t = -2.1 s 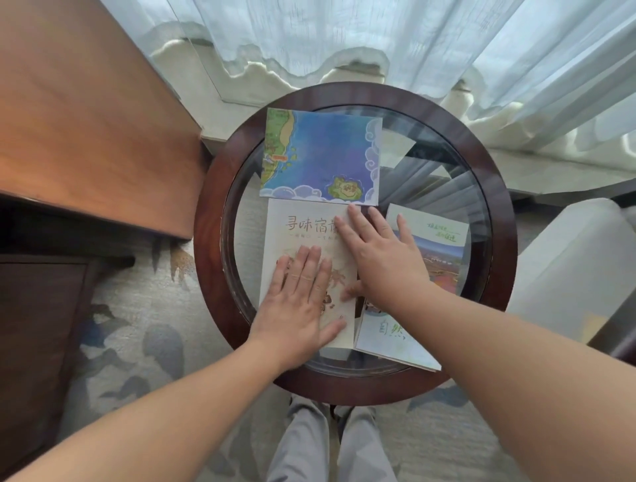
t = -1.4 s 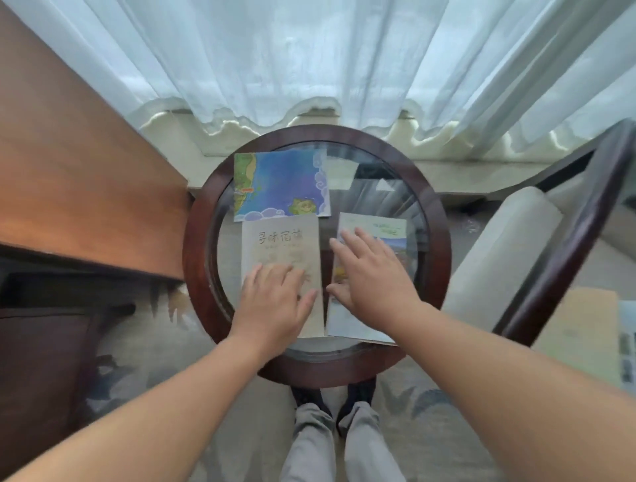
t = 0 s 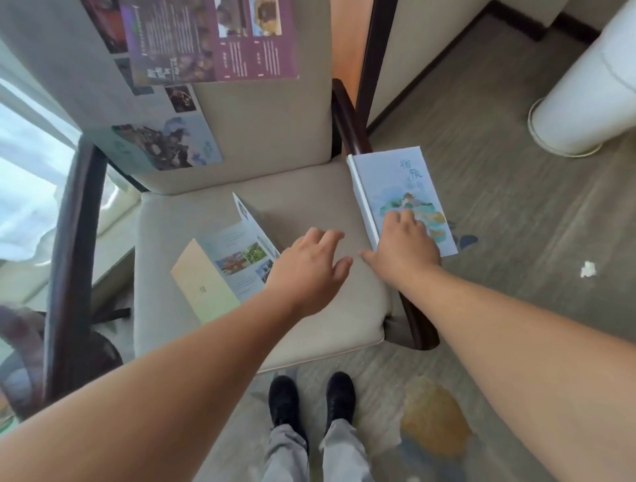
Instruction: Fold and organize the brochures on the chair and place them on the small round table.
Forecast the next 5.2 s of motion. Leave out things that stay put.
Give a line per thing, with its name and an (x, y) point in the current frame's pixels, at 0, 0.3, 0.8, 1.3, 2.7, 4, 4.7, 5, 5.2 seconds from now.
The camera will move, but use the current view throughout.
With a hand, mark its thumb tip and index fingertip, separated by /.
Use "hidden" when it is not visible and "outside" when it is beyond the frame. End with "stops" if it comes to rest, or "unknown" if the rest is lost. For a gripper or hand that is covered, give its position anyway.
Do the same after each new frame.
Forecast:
white booklet with watercolor landscape cover: (402, 199) (401, 204) (302, 214) outside outside outside outside outside outside
left hand: (349, 255)/(340, 231) (350, 253)/(345, 229) (314, 203)/(310, 212) outside outside outside outside outside outside
right hand: (360, 249)/(391, 219) (384, 235)/(390, 224) (315, 259)/(319, 259) (25, 347)/(40, 304) outside outside outside outside outside

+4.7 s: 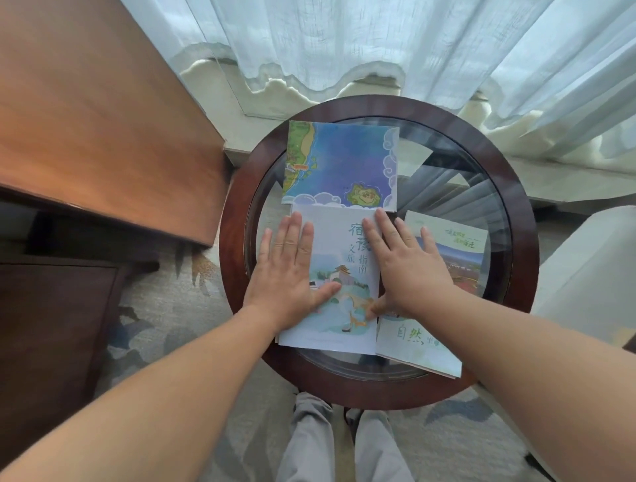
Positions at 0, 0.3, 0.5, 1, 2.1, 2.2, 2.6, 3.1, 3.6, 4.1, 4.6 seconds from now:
left hand: (335, 276)/(301, 217) (347, 294)/(306, 230) (339, 289)/(303, 224) (374, 295)/(343, 226) (411, 326)/(403, 273) (461, 336)/(452, 279) outside outside outside outside outside
right hand: (361, 307)/(369, 210) (364, 318)/(361, 225) (369, 333)/(354, 239) (364, 331)/(354, 236) (453, 374)/(480, 301) (515, 412)/(548, 339) outside outside outside outside outside

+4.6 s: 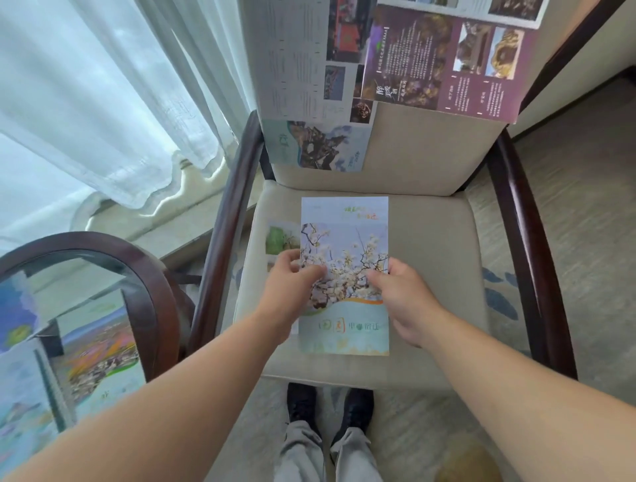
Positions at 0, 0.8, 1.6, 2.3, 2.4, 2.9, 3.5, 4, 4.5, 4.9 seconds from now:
folding brochure with white blossom cover: (344, 275) (348, 281) (117, 349) (110, 355) (113, 355) (120, 351) (117, 350) stops
left hand: (327, 266)/(312, 256) (330, 280)/(312, 260) (57, 358)/(51, 340) (60, 364)/(60, 357) (66, 367)/(64, 354) (92, 363)/(64, 332) (96, 366)/(77, 354) (112, 358)/(71, 327) (136, 404)/(117, 345) (135, 409)/(121, 349)
right hand: (363, 272)/(355, 268) (361, 274)/(356, 264) (118, 319)/(118, 318) (115, 340)/(127, 321) (115, 341)/(127, 323) (123, 335)/(135, 312) (126, 336)/(137, 318) (118, 320)/(125, 289) (114, 310)/(107, 291) (117, 309)/(109, 293)

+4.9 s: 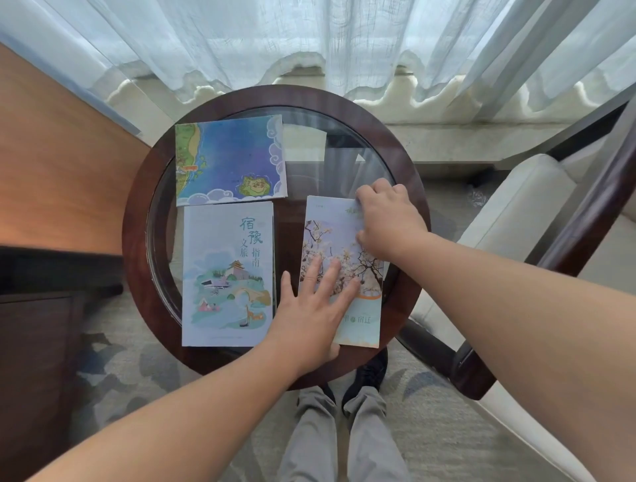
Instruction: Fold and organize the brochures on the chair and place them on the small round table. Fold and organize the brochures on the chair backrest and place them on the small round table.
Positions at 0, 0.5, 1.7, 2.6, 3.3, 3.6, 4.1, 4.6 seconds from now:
left hand: (336, 340)/(355, 273) (394, 260)/(361, 204) (391, 287)/(363, 233) outside outside outside outside unknown
right hand: (364, 223)/(361, 199) (373, 246)/(367, 206) (369, 247)/(369, 200) outside outside outside outside unknown

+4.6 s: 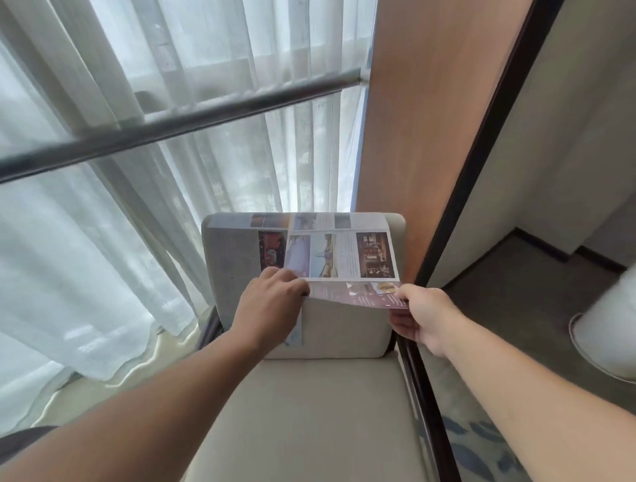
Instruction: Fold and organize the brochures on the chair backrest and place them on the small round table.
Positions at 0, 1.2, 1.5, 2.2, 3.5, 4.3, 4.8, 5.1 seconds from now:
folding brochure with wine jar cover and purple panel: (343, 263) (277, 362) (290, 374) (271, 383) outside outside outside outside
left hand: (298, 290)/(307, 288) (188, 372)/(226, 344) (236, 408)/(263, 361) (199, 389)/(213, 329) outside outside outside outside
right hand: (395, 292)/(388, 295) (287, 365)/(266, 341) (315, 402)/(286, 361) (328, 357)/(308, 331) outside outside outside outside

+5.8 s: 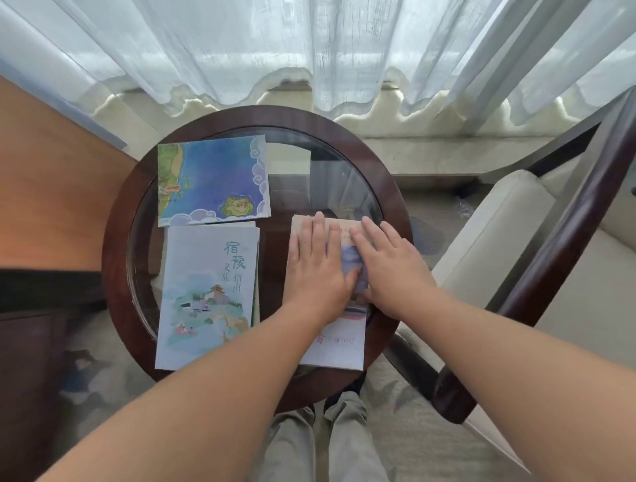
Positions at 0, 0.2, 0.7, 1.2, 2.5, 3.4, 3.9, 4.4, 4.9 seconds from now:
left hand: (358, 258)/(332, 217) (359, 275)/(334, 231) (373, 310)/(348, 253) (353, 356)/(348, 313) outside outside unknown
right hand: (358, 280)/(354, 222) (358, 281)/(356, 219) (360, 287)/(356, 220) (361, 286)/(358, 216) outside unknown

